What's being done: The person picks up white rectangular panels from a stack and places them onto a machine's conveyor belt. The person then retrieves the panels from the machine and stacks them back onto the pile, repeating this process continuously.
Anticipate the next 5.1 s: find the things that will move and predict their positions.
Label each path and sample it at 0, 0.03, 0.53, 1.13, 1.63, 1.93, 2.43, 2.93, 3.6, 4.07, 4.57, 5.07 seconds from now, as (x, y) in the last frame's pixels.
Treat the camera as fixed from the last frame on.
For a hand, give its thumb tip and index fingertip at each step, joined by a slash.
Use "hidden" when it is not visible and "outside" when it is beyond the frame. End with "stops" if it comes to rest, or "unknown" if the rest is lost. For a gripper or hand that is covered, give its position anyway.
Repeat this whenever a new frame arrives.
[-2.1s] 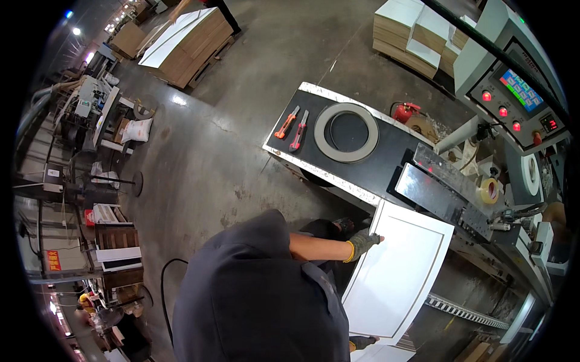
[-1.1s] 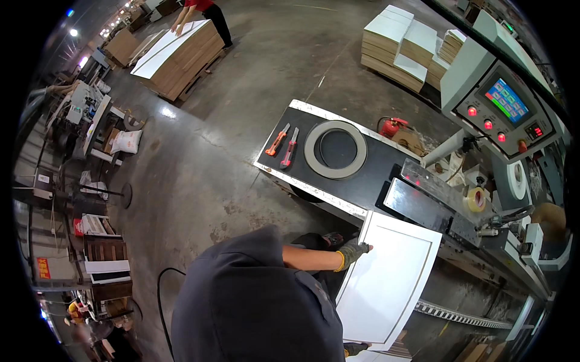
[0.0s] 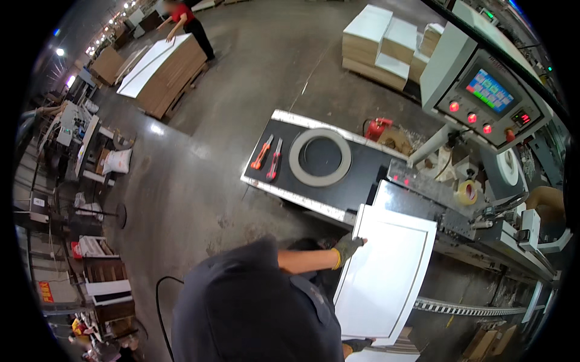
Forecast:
white rectangular door panel: (384, 273) (384, 273) (385, 273) (389, 274) (389, 274) (379, 267) (389, 265) (391, 264) (419, 279) (446, 278) (514, 300) (514, 300)
white rectangular door panel: hidden hidden hidden hidden hidden outside outside outside outside outside (314, 359) (328, 356)
left hand: (367, 240)/(363, 239) (367, 239)/(362, 238) (369, 238)/(364, 237) (372, 236)/(365, 235) (372, 232)/(364, 231) (368, 229)/(367, 230) (388, 215)/(381, 217) (387, 219)/(380, 227) (422, 229)/(414, 236) (456, 235)/(450, 244) (369, 248)/(362, 247) (325, 286)/(325, 285)

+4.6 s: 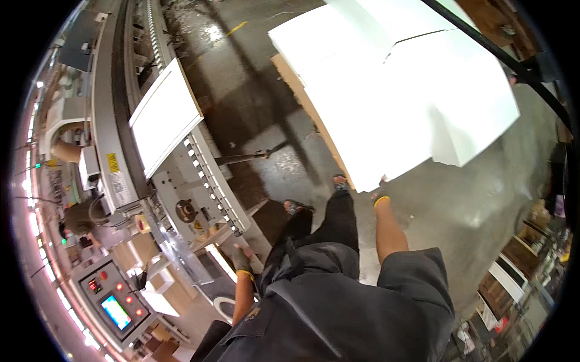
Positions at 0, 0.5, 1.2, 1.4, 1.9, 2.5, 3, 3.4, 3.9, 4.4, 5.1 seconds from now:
white rectangular door panel: (381, 136) (364, 127) (386, 170) (370, 127) (329, 118) (248, 187) (223, 212) (219, 205) (206, 200) (202, 165) (183, 133)
left hand: (237, 243)/(244, 243) (301, 222)/(302, 220) (339, 159)/(345, 156) (310, 122)/(340, 124) (287, 192)/(317, 185) (230, 247)/(235, 236) (215, 251)/(220, 240) (218, 242)/(225, 235) (211, 237)/(221, 234) (194, 210)/(203, 209) (183, 167)/(188, 163)
right hand: (383, 177)/(380, 182) (379, 175)/(375, 175) (386, 173)/(391, 150) (383, 124)/(383, 108) (509, 85)/(493, 74) (356, 127)/(350, 127) (271, 163)/(280, 165) (254, 162)/(262, 161) (248, 150)/(255, 154) (229, 122)/(235, 129) (352, 179)/(348, 183)

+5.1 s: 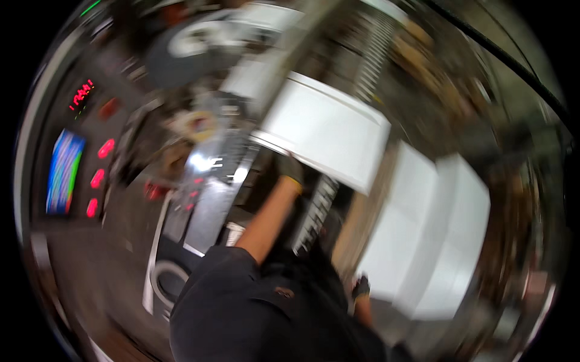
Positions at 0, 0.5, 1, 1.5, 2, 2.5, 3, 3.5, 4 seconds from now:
white rectangular door panel: (324, 131) (386, 9) stops
white rectangular door panel: (385, 258) (385, 258) (388, 264) (413, 264) (415, 258) (433, 231) (392, 216) (303, 220) (284, 207)
left hand: (293, 148)/(293, 147) (297, 195)/(292, 192) (300, 205)/(280, 187) (369, 265)/(364, 273) (413, 247)/(410, 251) (376, 250)/(377, 264) (335, 240)/(343, 236) (246, 244)/(248, 236) (238, 229)/(237, 229)
right hand: (363, 275)/(357, 274) (338, 291)/(329, 294) (351, 277)/(343, 274) (368, 277)/(364, 277) (419, 263)/(426, 257) (490, 278)/(490, 270) (462, 268)/(458, 260) (389, 228)/(379, 226) (364, 208)/(357, 213)

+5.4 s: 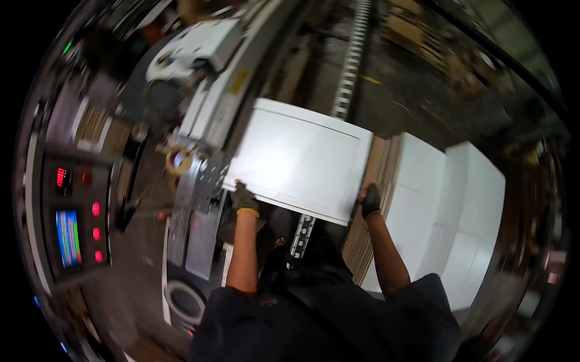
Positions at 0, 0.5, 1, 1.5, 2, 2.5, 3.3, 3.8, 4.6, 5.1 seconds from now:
white rectangular door panel: (299, 160) (360, 76) stops
bundle of white panels: (458, 262) (458, 262) (458, 262) (458, 262) (458, 262) (430, 285) (401, 300) (404, 294) (396, 290) (392, 274)
left hand: (236, 179)/(245, 184) (263, 156)/(270, 164) (299, 240)/(295, 220) (283, 241)/(272, 227) (310, 302)/(307, 295) (295, 300)/(291, 296) (324, 273)/(324, 266) (345, 265)/(332, 264) (411, 226)/(409, 221) unknown
right hand: (373, 180)/(366, 185) (343, 313)/(347, 311) (332, 311)/(328, 311) (353, 306)/(349, 302) (408, 295)/(405, 287) (409, 295)/(407, 287) (383, 310)/(381, 300) (384, 311)/(380, 301) (375, 308)/(371, 298) (370, 310)/(367, 299)

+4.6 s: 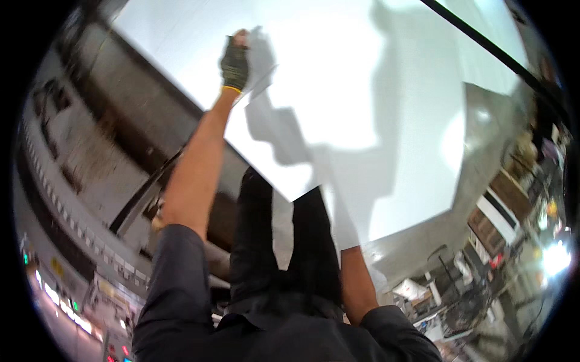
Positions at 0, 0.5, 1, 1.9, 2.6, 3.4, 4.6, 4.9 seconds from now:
bundle of white panels: (376, 127) (364, 102) (337, 114) (270, 166) stops
white rectangular door panel: hidden hidden hidden (445, 163) outside outside (156, 349) (147, 339)
right hand: (364, 190)/(342, 180) (358, 198)/(337, 186) (369, 213)/(349, 200) (350, 203)/(330, 187) (373, 216)/(374, 209) (457, 238)/(427, 207) (140, 239)/(155, 212) (127, 237)/(138, 211)

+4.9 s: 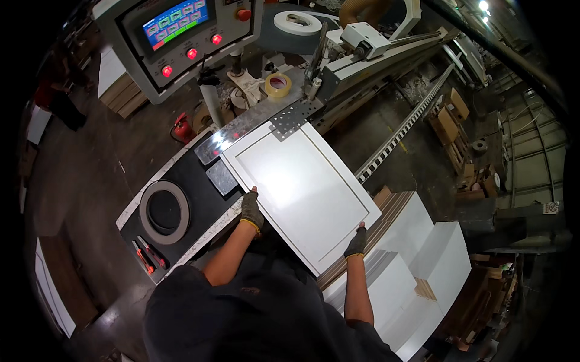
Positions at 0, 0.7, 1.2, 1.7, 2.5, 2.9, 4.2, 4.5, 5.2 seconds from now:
white rectangular door panel: (299, 195) (296, 186) (317, 169) (338, 145) (421, 94) stops
white rectangular door panel: (391, 300) (391, 300) (391, 300) (391, 300) (367, 300) (381, 318) (408, 282) (361, 244) (302, 193)
left hand: (254, 186)/(259, 187) (252, 175)/(258, 181) (274, 152)/(283, 158) (301, 128)/(302, 138) (330, 250)/(326, 253) (339, 298)/(336, 300) (335, 236)/(349, 235) (293, 211)/(302, 213) (246, 181)/(256, 184)
right hand: (362, 221)/(357, 221) (362, 211)/(356, 215) (377, 194)/(368, 193) (335, 299)/(330, 304) (324, 312)/(316, 318) (338, 324)/(333, 320) (423, 332)/(423, 329) (400, 300)/(393, 295) (366, 230)/(359, 231)

